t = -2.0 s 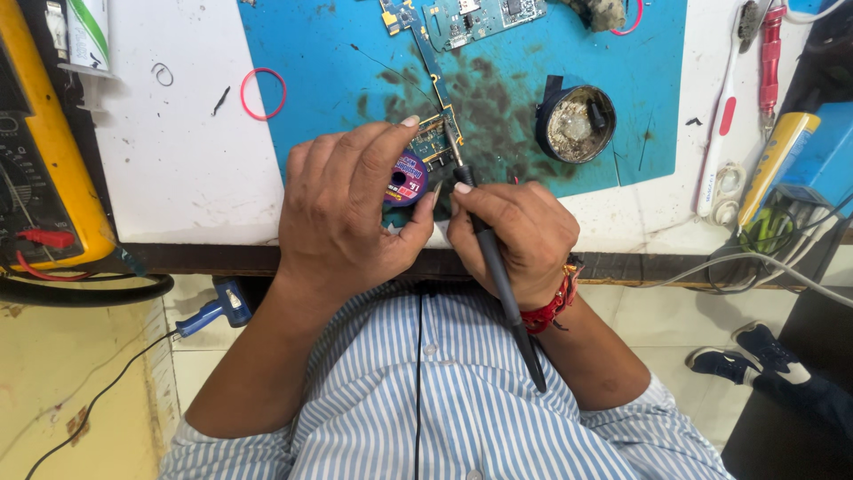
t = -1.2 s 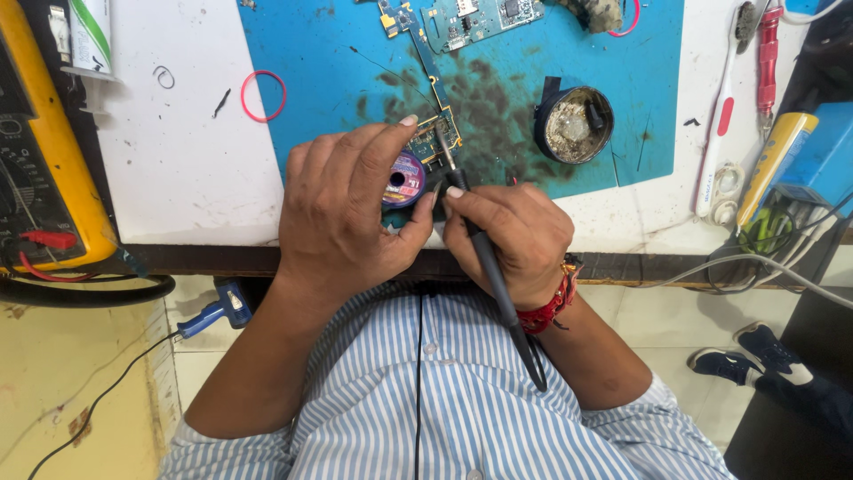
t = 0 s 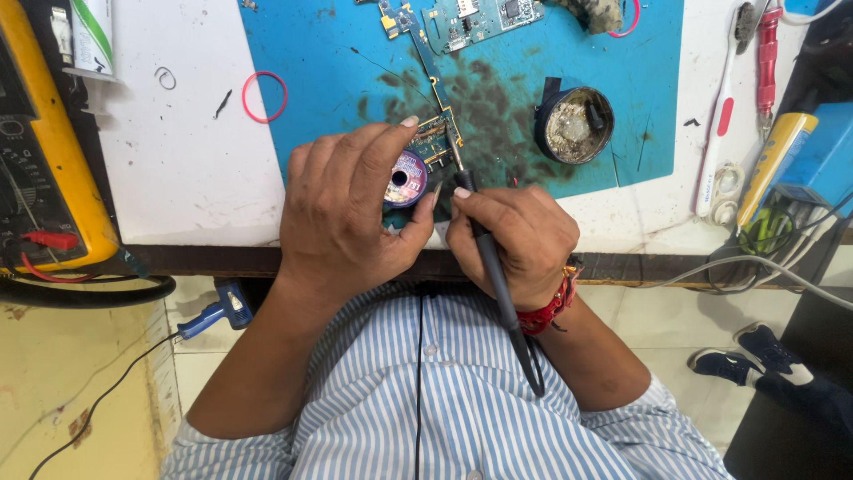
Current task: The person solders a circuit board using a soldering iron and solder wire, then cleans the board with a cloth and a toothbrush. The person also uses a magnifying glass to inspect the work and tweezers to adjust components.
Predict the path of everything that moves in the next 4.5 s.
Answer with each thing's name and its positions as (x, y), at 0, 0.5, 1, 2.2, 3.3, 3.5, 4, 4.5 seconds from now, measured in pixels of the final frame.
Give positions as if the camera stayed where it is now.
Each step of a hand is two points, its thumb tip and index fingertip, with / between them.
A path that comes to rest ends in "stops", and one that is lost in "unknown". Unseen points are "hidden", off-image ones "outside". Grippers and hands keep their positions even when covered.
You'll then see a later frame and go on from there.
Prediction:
black soldering iron: (488, 255) (489, 257) (487, 263) (488, 261) (536, 274) (539, 283) (463, 317) hidden
purple wire spool: (401, 179) (401, 178) (401, 177) (402, 177) (312, 106) (324, 93) stops
left hand: (425, 194)/(408, 118) (425, 194)/(408, 118) (425, 194)/(408, 118) (425, 196)/(409, 120) (351, 132)/(300, 66) (419, 164)/(381, 103) (410, 211)/(379, 149) (208, 282)/(159, 219)
right hand: (459, 209)/(462, 193) (458, 213)/(461, 197) (456, 217)/(459, 201) (455, 216)/(459, 200) (490, 187)/(503, 178) (498, 184)/(507, 168) (408, 99)/(448, 81) outside

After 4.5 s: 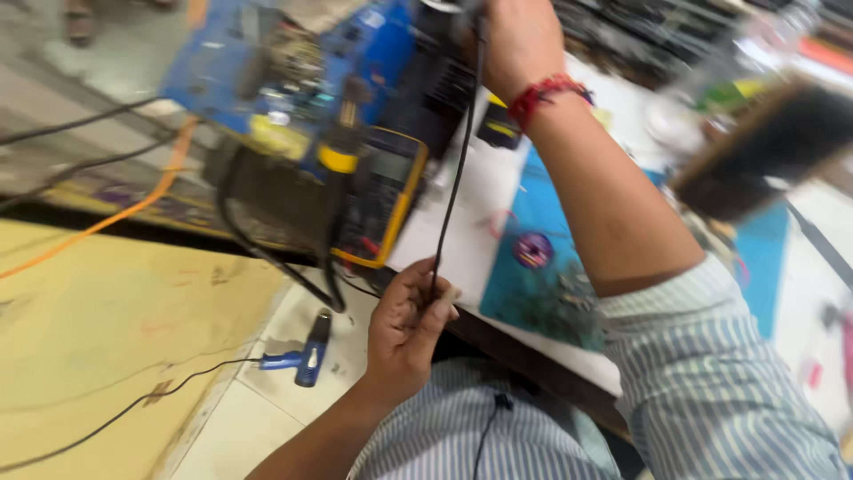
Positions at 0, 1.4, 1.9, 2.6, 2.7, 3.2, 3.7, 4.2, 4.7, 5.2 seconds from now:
small yellow cloth: hidden (604, 174) (602, 365) (617, 363) (618, 355) (634, 368) (629, 352) (623, 286) stops
left hand: (444, 305)/(438, 261) (564, 322)/(562, 279) (609, 360)/(598, 349) (591, 361)/(594, 350) (592, 353)/(594, 343) (602, 355)/(618, 333) (605, 382)/(628, 358) (594, 321)/(593, 284) stops
right hand: (466, 30)/(472, 17) (622, 206)/(625, 200) (632, 365)/(614, 364) (618, 375)/(615, 360) (619, 370)/(624, 347) (639, 377)/(644, 358) (647, 364)/(648, 344) (625, 293)/(633, 280) (620, 292)/(630, 283) (621, 291)/(625, 280)

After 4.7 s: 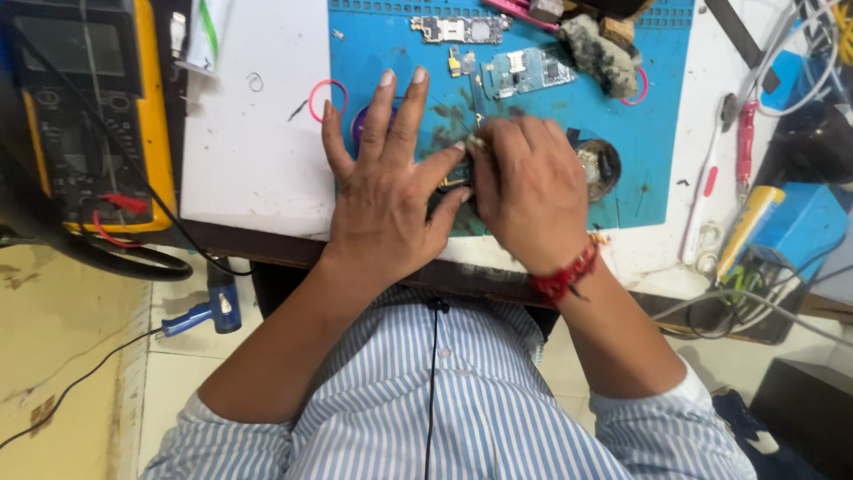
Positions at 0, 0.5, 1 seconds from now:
small yellow cloth: (473, 143) (478, 150) (672, 88)
right hand: (481, 157)/(489, 141) (481, 155)/(482, 140) (673, 134)/(688, 108)

